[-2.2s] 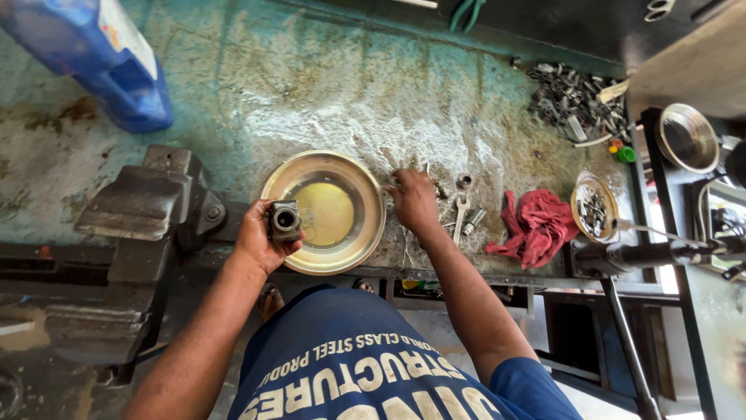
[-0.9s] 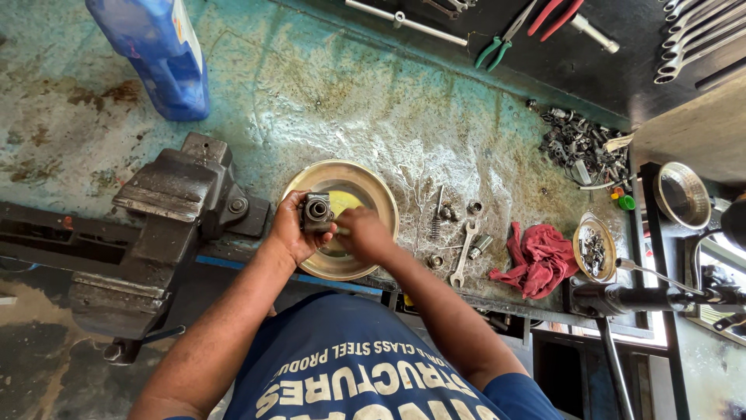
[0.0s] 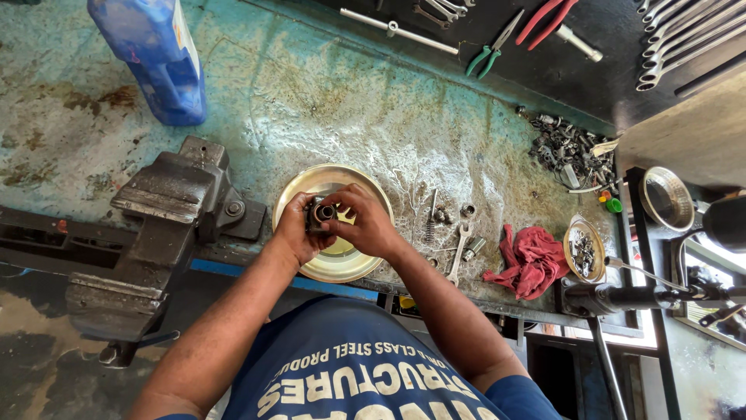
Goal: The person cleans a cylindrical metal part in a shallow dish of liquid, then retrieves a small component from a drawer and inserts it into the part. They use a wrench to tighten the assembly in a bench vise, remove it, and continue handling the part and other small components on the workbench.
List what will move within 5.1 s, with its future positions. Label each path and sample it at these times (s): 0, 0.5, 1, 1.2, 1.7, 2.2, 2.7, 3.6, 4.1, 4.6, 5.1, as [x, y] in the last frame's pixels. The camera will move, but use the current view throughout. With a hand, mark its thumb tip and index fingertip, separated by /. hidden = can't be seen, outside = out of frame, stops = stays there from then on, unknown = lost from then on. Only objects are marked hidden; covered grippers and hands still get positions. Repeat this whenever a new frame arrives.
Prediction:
dark metal pump housing: [318, 217] [321, 221] [308, 223] [299, 223] [297, 217] [281, 222] [290, 224] [280, 225] [276, 227] [289, 221] [297, 220]
small cylindrical metal insert: [326, 212] [328, 215] [308, 219] [302, 220] [301, 213] [286, 218] [294, 220] [283, 221] [279, 224] [293, 218] [301, 216]
hex-headed metal cap: [467, 211] [467, 211] [467, 211] [467, 211] [467, 211] [467, 211] [467, 211] [390, 195] [413, 194] [391, 196] [366, 198]
left hand: [312, 193]/[330, 200] [315, 196]/[332, 204] [296, 198]/[316, 206] [289, 201]/[308, 206] [280, 195]/[307, 197] [264, 198]/[292, 200] [276, 203]/[301, 205] [264, 204]/[288, 207] [258, 206]/[285, 208] [273, 199]/[299, 204] [283, 196]/[309, 200]
right hand: [324, 226]/[325, 203] [328, 224]/[328, 208] [399, 230]/[401, 217] [435, 265]/[439, 254] [371, 227]/[368, 213] [334, 248]/[323, 233] [401, 229]/[401, 219] [387, 202]/[388, 185] [414, 199]/[412, 186] [341, 234]/[332, 212] [335, 232]/[328, 222]

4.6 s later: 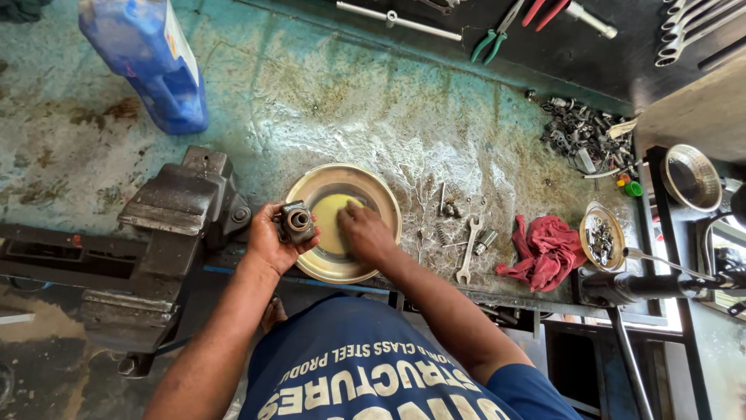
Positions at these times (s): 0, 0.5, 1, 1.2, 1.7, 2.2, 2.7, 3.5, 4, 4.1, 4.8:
dark metal pump housing: [296, 223] [304, 222] [321, 216] [328, 216] [335, 217] [338, 212] [341, 203] [339, 203] [342, 208] stops
small cylindrical metal insert: [300, 219] [307, 217] [323, 211] [333, 210] hidden hidden hidden hidden hidden hidden hidden
hex-headed metal cap: [396, 193] [369, 198] [336, 203] [339, 203] [346, 204] [352, 205] [355, 198] hidden hidden hidden hidden
left hand: [278, 202]/[305, 205] [288, 198]/[314, 200] [307, 193]/[333, 199] [317, 189]/[337, 194] [328, 191]/[344, 199] [326, 192]/[331, 196] [326, 182]/[331, 186] [329, 182]/[329, 184] [331, 188]/[332, 190] stops
right hand: [349, 232]/[338, 211] [343, 230]/[335, 221] [346, 215]/[334, 194] [341, 216]/[330, 199] [348, 220]/[339, 209] [351, 217]/[362, 214] [365, 191]/[371, 209] [356, 198]/[363, 205] [360, 196]/[367, 215] [353, 207]/[365, 210] [354, 215]/[368, 216]

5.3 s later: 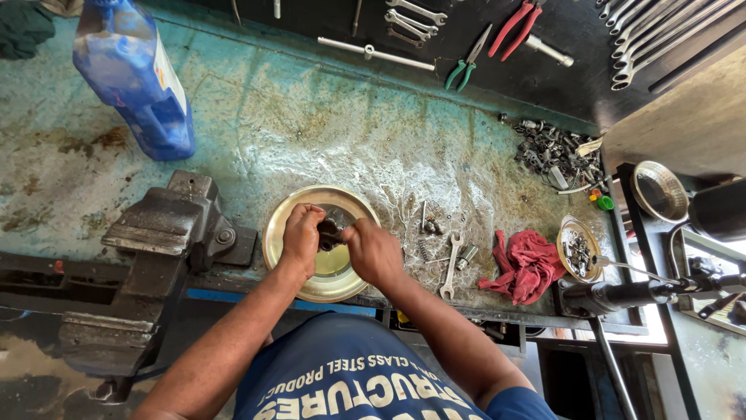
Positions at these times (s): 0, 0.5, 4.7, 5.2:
long ring spanner: hidden hidden [702, 22] [697, 40]
large open-ended wrench: hidden hidden [681, 53] [694, 67]
right hand: [347, 227]/[356, 231] [346, 232]/[359, 236] [705, 14]/[718, 7] [699, 32]/[696, 35]

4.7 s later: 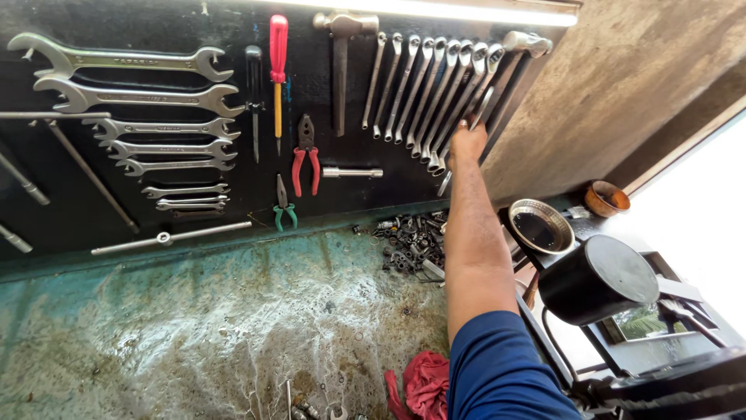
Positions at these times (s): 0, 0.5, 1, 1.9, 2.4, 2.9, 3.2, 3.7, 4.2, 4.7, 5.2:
long ring spanner: [469, 107] [471, 125] [478, 108] [266, 159] [210, 374] [215, 400] [207, 403] [216, 394] [229, 387] stops
large open-ended wrench: [466, 138] [481, 148] [469, 135] [282, 172] [240, 377] [240, 405] [234, 414] [241, 406] stops
right hand: [466, 101]/[474, 92] [469, 117]/[469, 120] [491, 95]/[471, 97] [284, 208]/[292, 200] [220, 398]/[226, 374] outside/[200, 397] outside/[191, 406] outside/[202, 380] outside outside outside

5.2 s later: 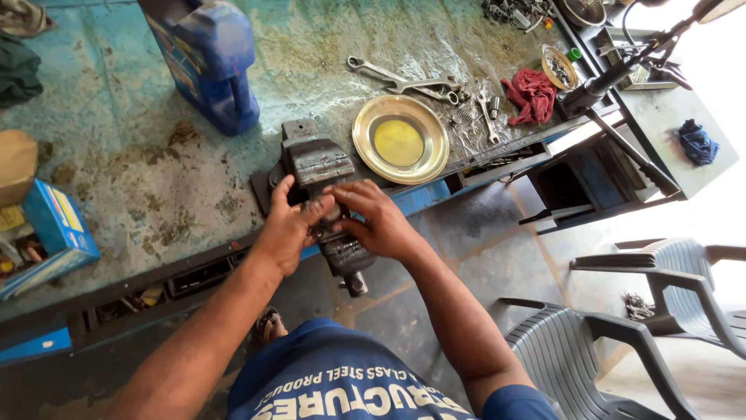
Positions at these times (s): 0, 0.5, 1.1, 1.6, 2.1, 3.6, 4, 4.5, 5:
dark metal pump housing: [325, 216] [331, 209] [330, 211] [329, 205] [329, 208] [327, 204] [326, 202] [324, 199] [323, 197]
steel vise handle rod: hidden [352, 298] [369, 290] [331, 296] [361, 290] [290, 294] [292, 291] [397, 244] [322, 276]
left hand: [324, 202]/[291, 180] [331, 190]/[284, 165] [329, 194]/[284, 167] [328, 188]/[284, 165] [328, 193]/[291, 164] [325, 194]/[290, 177] [325, 190]/[293, 169] [323, 190]/[289, 169] [324, 188]/[294, 163]
right hand: [335, 227]/[327, 189] [350, 293]/[348, 270] [360, 302]/[354, 279] [361, 312]/[350, 277] [361, 307]/[363, 273] [345, 309]/[341, 272] [340, 307]/[336, 269] [354, 285]/[363, 246] [340, 291]/[337, 260]

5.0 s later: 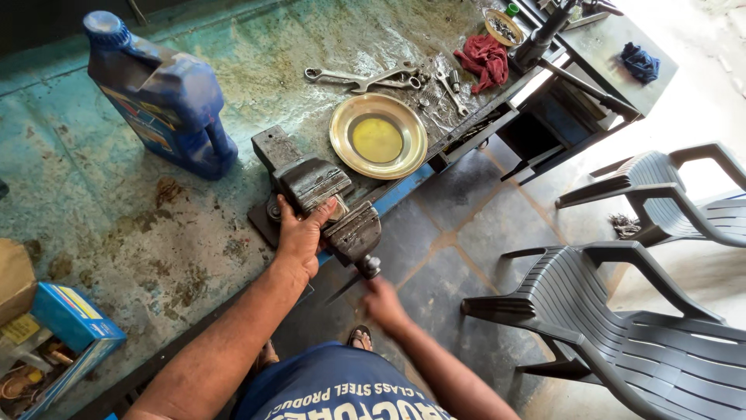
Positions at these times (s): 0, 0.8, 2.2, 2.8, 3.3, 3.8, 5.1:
steel vise handle rod: [347, 286] [325, 303] [350, 280] [324, 306] [377, 260] [400, 239] [405, 220]
left hand: [331, 203]/[291, 186] [327, 203]/[284, 188] [327, 212]/[301, 189] [325, 215]/[293, 186] [323, 219]/[300, 186] [317, 216]/[280, 189] [309, 214]/[277, 223]
right hand: [369, 294]/[356, 266] [325, 305]/[323, 316] [357, 268]/[346, 261] [355, 282]/[326, 298] [393, 253]/[365, 254] [423, 175]/[435, 178] [385, 81]/[379, 67]

